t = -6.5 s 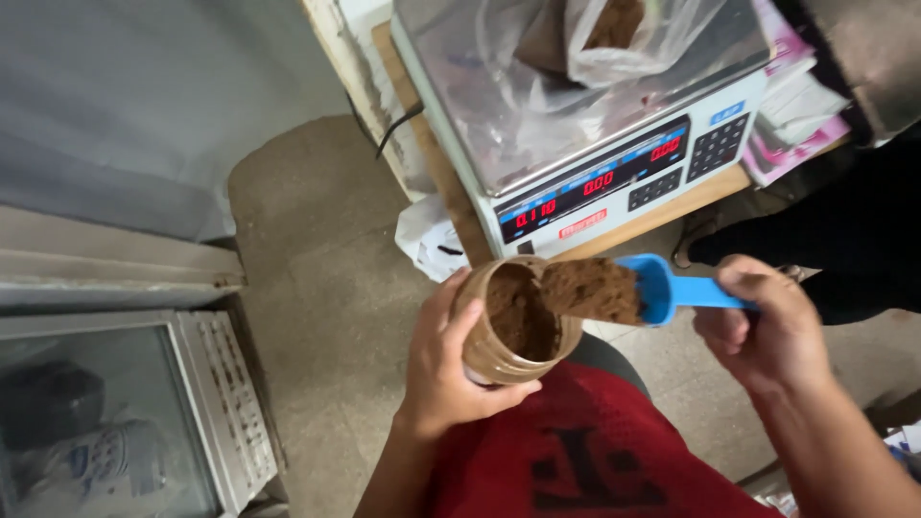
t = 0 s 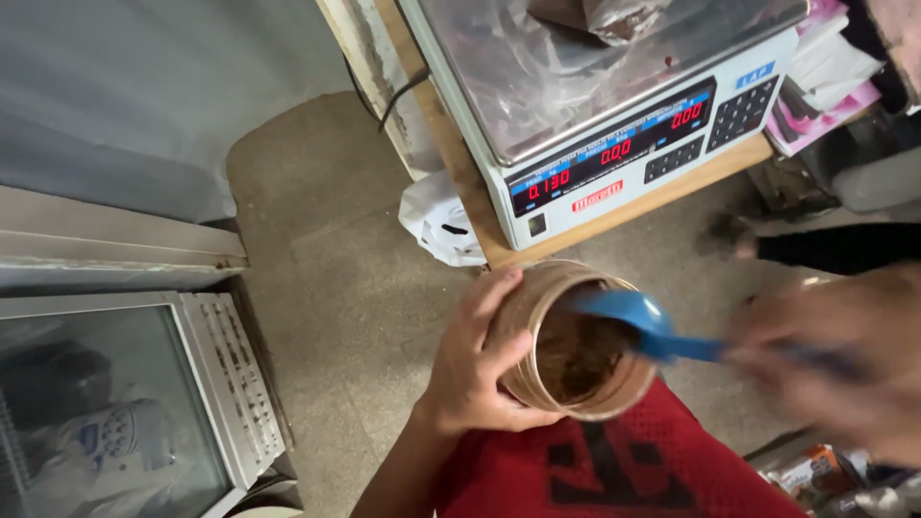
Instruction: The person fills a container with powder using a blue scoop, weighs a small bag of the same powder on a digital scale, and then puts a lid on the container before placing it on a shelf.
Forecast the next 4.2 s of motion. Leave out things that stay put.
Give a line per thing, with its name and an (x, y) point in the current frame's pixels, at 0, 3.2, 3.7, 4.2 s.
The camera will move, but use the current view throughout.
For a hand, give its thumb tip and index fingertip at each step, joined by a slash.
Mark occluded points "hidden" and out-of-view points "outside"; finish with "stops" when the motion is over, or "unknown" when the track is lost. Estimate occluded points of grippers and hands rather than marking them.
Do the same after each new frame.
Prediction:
clear plastic jar of brown powder: (570, 340) (546, 349) (558, 341) (589, 339)
blue plastic scoop: (648, 331) hidden (745, 296) (633, 344)
left hand: (578, 410)/(532, 337) (558, 427)/(493, 330) (567, 414)/(516, 311) (603, 397)/(567, 330)

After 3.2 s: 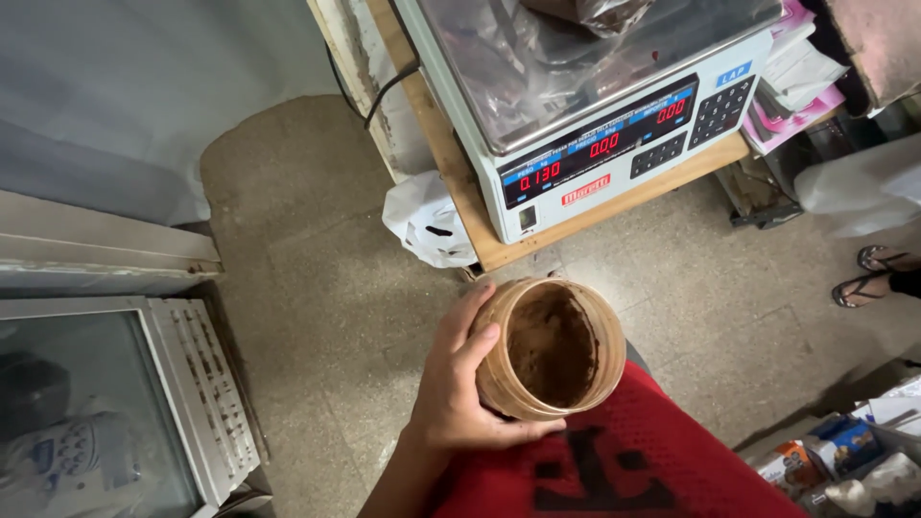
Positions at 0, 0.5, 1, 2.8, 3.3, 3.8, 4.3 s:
clear plastic jar of brown powder: (547, 348) (558, 339) (590, 337) (607, 369) (598, 364) (604, 348) (597, 344)
blue plastic scoop: hidden (734, 293) (629, 342) hidden hidden (675, 335) (636, 356)
left hand: (559, 427)/(495, 329) (567, 414)/(518, 309) (602, 396)/(571, 326) (608, 447)/(583, 345) (598, 444)/(565, 343) (598, 423)/(563, 339) (608, 415)/(569, 352)

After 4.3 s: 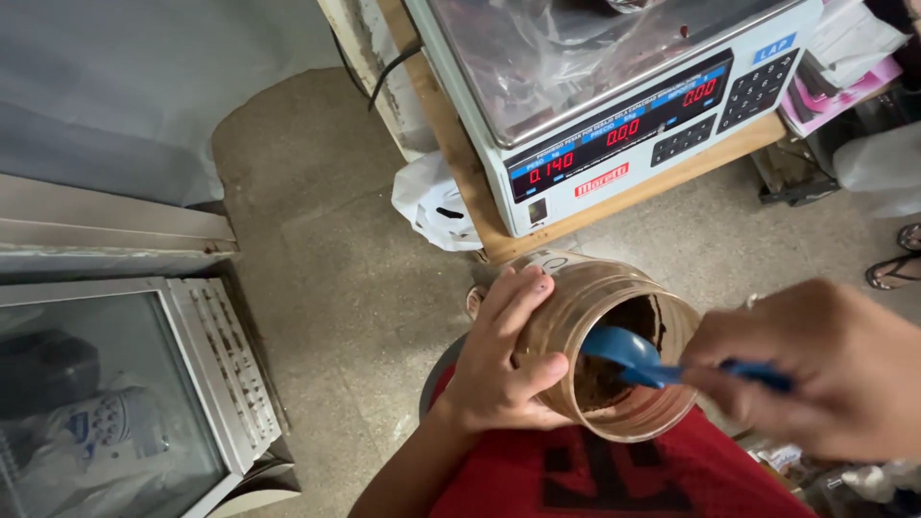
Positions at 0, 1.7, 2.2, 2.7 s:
clear plastic jar of brown powder: (602, 345) (594, 333) (580, 336) (606, 344)
blue plastic scoop: (643, 363) hidden hidden (662, 337)
left hand: (611, 418)/(570, 358) (601, 402)/(557, 312) (587, 414)/(528, 324) (610, 404)/(570, 344)

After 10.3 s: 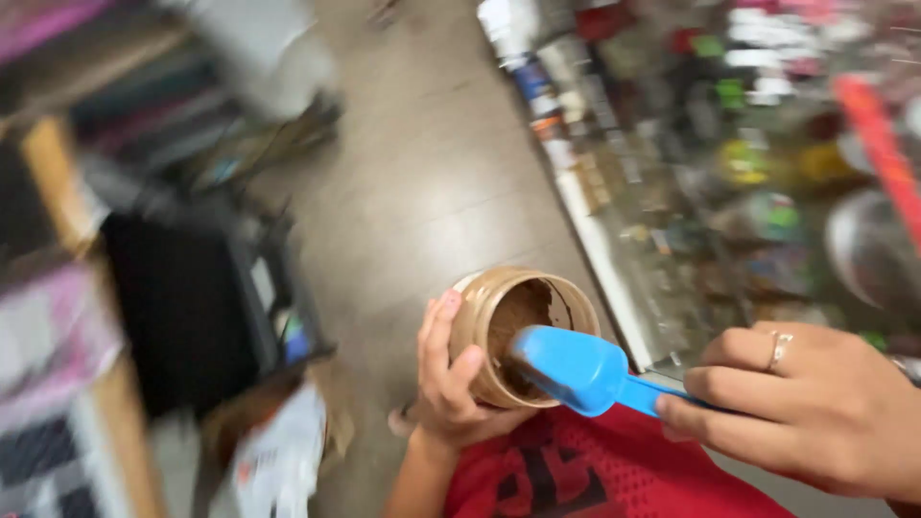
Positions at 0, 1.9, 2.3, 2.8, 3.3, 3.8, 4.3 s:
clear plastic jar of brown powder: (521, 335) hidden outside outside outside outside outside
blue plastic scoop: (597, 377) outside hidden hidden hidden hidden hidden
white round jar lid: hidden (803, 156) (871, 98) outside outside outside (683, 24)
right hand: (712, 426)/(668, 405) outside (842, 54)/outside outside outside outside (719, 137)/(718, 130)

